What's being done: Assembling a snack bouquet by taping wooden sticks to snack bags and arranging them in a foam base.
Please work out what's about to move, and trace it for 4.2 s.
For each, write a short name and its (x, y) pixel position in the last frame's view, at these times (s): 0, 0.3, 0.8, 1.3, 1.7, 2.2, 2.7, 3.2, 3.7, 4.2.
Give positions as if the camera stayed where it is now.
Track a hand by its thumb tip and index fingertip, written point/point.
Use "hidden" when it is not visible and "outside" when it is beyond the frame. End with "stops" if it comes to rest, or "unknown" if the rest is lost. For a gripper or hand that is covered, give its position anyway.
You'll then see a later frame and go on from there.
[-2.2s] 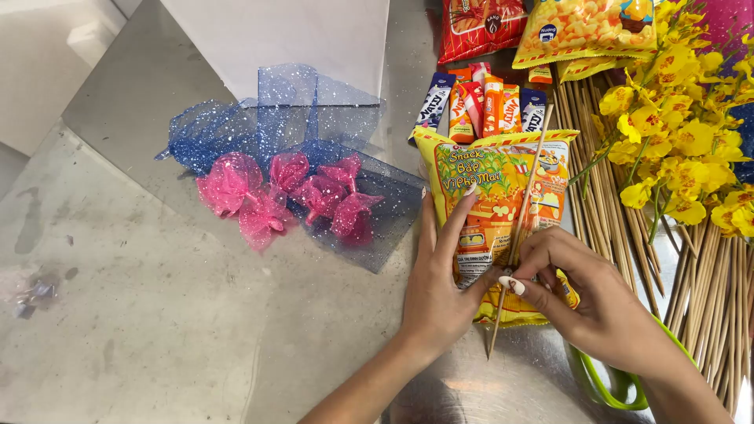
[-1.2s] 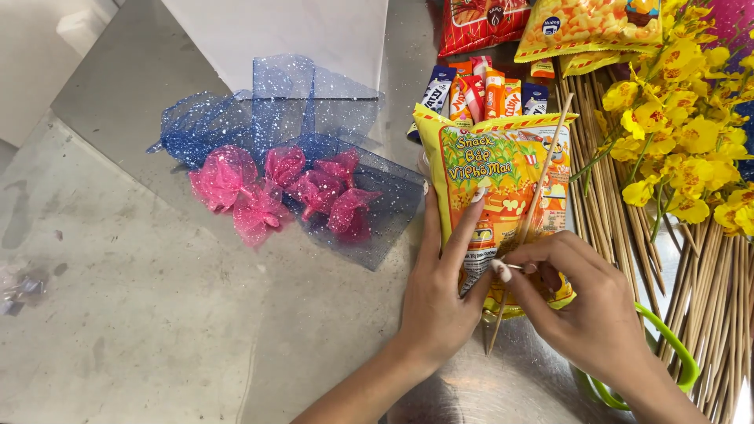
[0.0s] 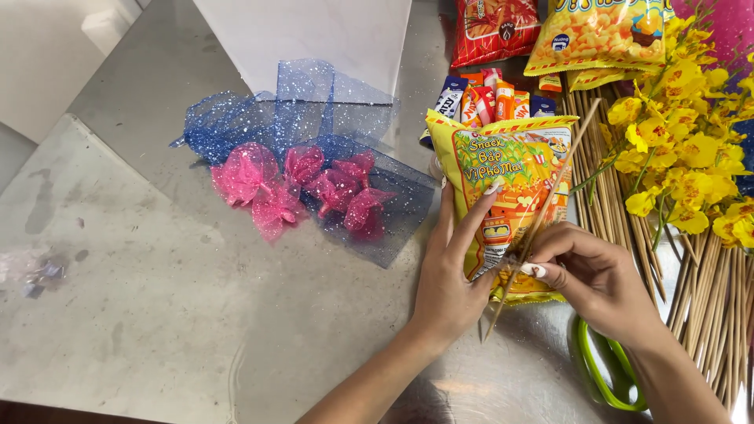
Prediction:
yellow corn snack bag: (507, 206) (506, 205) (511, 202) (496, 202) (507, 201) (516, 203) (526, 201) (519, 197) (562, 156) (562, 156)
wooden stick: (541, 220) (539, 221) (543, 219) (522, 203) (529, 213) (534, 221) (536, 220) (520, 215) (565, 183) (565, 183)
clear tape piece: (514, 263) (513, 263) (511, 263) (553, 266) (569, 253) (568, 243) (567, 234) (609, 203) (679, 151) (581, 185)
left hand: (498, 261)/(489, 196) (509, 262)/(487, 194) (480, 267)/(493, 194) (473, 255)/(460, 186) (477, 230)/(468, 186) (498, 238)/(466, 180) (496, 233)/(464, 179) (481, 231)/(454, 178) (610, 220)/(584, 173) (579, 218)/(569, 215)
right hand: (539, 270)/(532, 269) (549, 264)/(540, 258) (535, 271)/(541, 276) (574, 270)/(581, 275) (605, 233)/(592, 235) (629, 221)/(615, 223) (664, 209)/(651, 227) (752, 204)/(726, 193) outside/(668, 168) (692, 251)/(577, 201)

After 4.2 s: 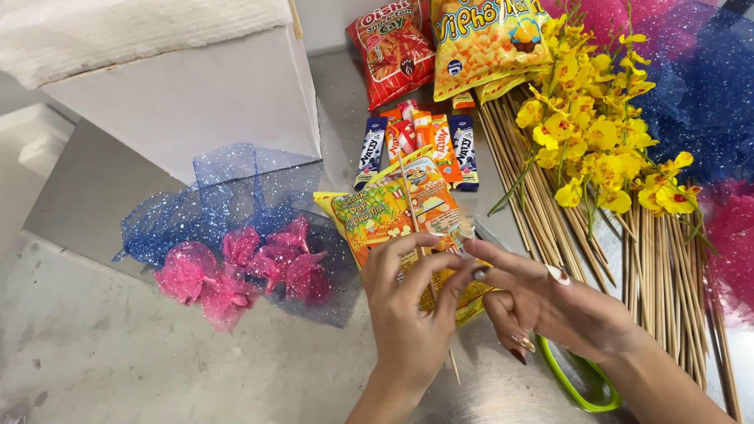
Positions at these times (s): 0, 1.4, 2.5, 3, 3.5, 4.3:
clear tape piece: (459, 233) (473, 268) (537, 235) (494, 293) (485, 298) (433, 278)
left hand: (466, 265)/(460, 262) (455, 278)/(457, 271) (465, 292)/(456, 255) (499, 314)/(491, 293) (468, 298)/(472, 296) (424, 276)/(428, 280)
right hand: (556, 286)/(467, 243) (498, 288)/(487, 267) (537, 253)/(531, 286) (498, 313)/(489, 328) (534, 259)/(507, 310) (534, 241)/(531, 276)

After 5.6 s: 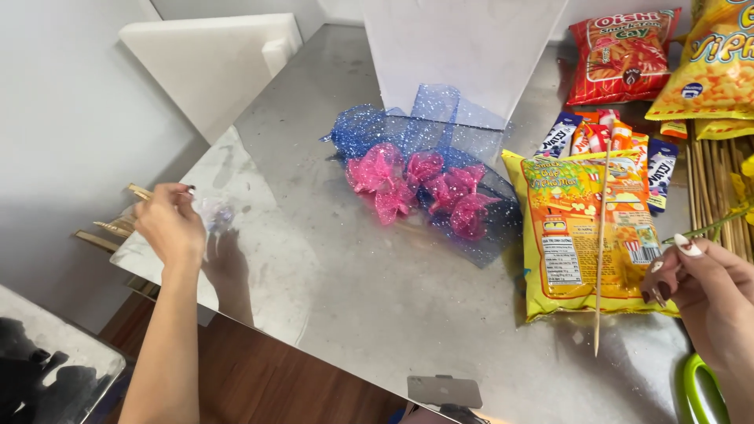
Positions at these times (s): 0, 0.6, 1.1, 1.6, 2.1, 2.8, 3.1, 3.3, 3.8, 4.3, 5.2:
yellow corn snack bag: (589, 233) (589, 233) (589, 233) (589, 233) (585, 227) (593, 234) (585, 230) (587, 227) (599, 236) (600, 238) (611, 238)
wooden stick: (601, 245) (601, 245) (601, 245) (601, 245) (601, 245) (606, 232) (598, 226) (601, 226) (608, 237) (611, 238) (623, 229)
left hand: (174, 210)/(185, 190) (210, 216)/(202, 197) (263, 162)/(259, 139) (618, 228)/(587, 167) (632, 249)/(597, 193) (615, 254)/(616, 209) (603, 248)/(597, 198) (608, 244)/(584, 177) (607, 255)/(598, 191) (598, 256)/(590, 187) (620, 252)/(576, 178)
right hand: (687, 250)/(664, 269) (686, 255)/(665, 277) (712, 247)/(676, 270) (693, 249)/(677, 265) (653, 236)/(642, 215) (640, 230)/(627, 220) (653, 230)/(631, 225) (651, 237)/(622, 202) (629, 246)/(618, 223) (628, 249)/(621, 232) (660, 249)/(638, 240)

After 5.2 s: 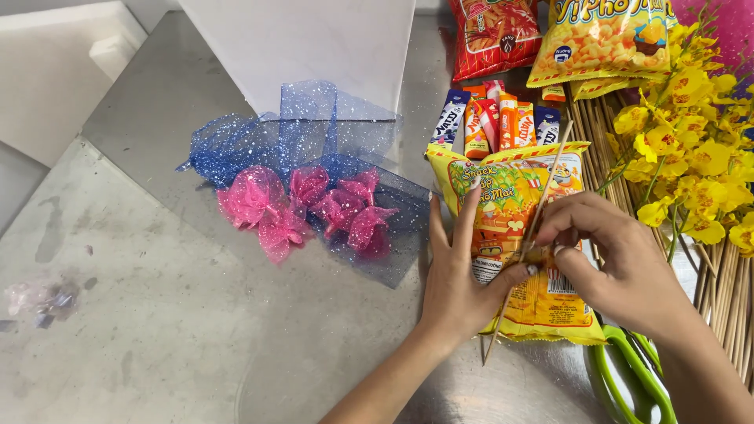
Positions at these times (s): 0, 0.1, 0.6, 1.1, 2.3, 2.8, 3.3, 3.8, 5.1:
wooden stick: (527, 241) (526, 248) (527, 272) (527, 272) (519, 276) (510, 267) (525, 267) (515, 274) (475, 307)
clear tape piece: hidden hidden hidden hidden (524, 232) (522, 231) (516, 229) (509, 224) (544, 200)
left hand: (528, 268)/(471, 189) (532, 276)/(468, 189) (513, 260)/(476, 193) (518, 258)/(478, 191) (510, 250)/(485, 190) (496, 255)/(480, 189) (502, 245)/(479, 192) (498, 249)/(478, 194) (472, 228)/(462, 191)
right hand: (566, 255)/(543, 247) (564, 252)/(540, 243) (535, 254)/(521, 243) (533, 244)/(529, 247) (530, 234)/(534, 244) (533, 231)/(531, 239) (525, 232)/(530, 225) (520, 232)/(518, 229) (569, 193)/(564, 204)

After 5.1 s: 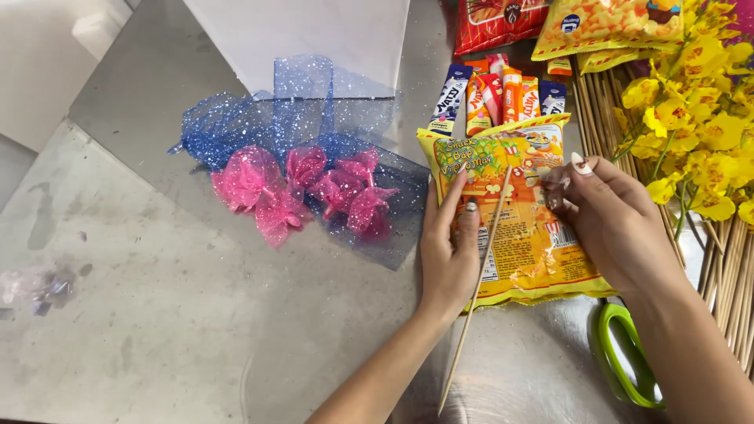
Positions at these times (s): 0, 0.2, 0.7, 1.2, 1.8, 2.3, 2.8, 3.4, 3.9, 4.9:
yellow corn snack bag: (511, 214) (510, 212) (513, 214) (517, 214) (504, 203) (503, 209) (499, 203) stops
wooden stick: (476, 289) (475, 294) (505, 301) (519, 306) (519, 298) (490, 336) stops
clear tape piece: (548, 178) (559, 172) (554, 196) (560, 199) (591, 162) (635, 109) (584, 142) (512, 207) (470, 205) (540, 217)
left hand: (473, 208)/(463, 170) (465, 207)/(465, 171) (467, 208)/(467, 169) (470, 217)/(474, 169) (455, 201)/(459, 163) (436, 198)/(430, 167) (477, 201)/(477, 189) (505, 227)/(503, 229) (460, 204)/(458, 184) (511, 232)/(512, 213)
right hand: (574, 170)/(569, 181) (583, 167)/(583, 182) (612, 167)/(611, 180) (645, 181)/(644, 187) outside/(738, 137) (654, 169)/(624, 137) (626, 201)/(577, 154) (594, 224)/(551, 229) (548, 237)/(542, 235) (571, 218)/(584, 187)

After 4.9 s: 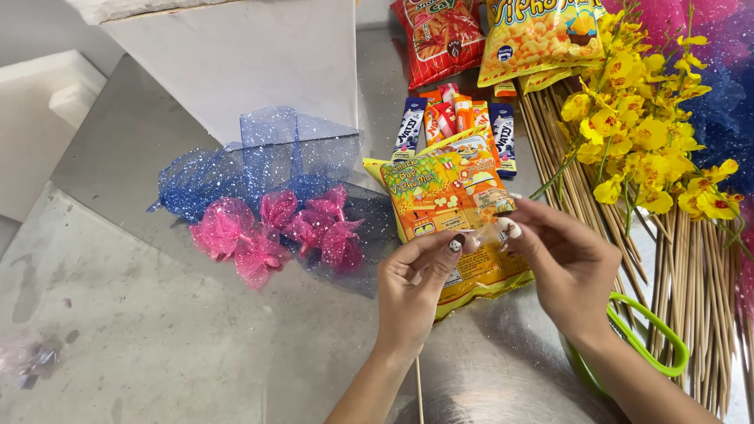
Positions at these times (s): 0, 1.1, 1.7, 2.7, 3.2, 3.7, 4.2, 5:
clear tape piece: (485, 233) (500, 227) (494, 241) (421, 257) (86, 335) outside (9, 366) hidden
left hand: (459, 251)/(460, 233) (488, 268)/(473, 230) (490, 271)/(487, 239) (412, 247)/(413, 259) (61, 359)/(60, 346) outside outside outside
right hand: (513, 231)/(520, 201) (524, 226)/(499, 239) (501, 250)/(490, 263) (511, 262)/(461, 243) (485, 281)/(444, 266) (444, 292)/(413, 282) (438, 292)/(407, 283) (455, 292)/(424, 283)

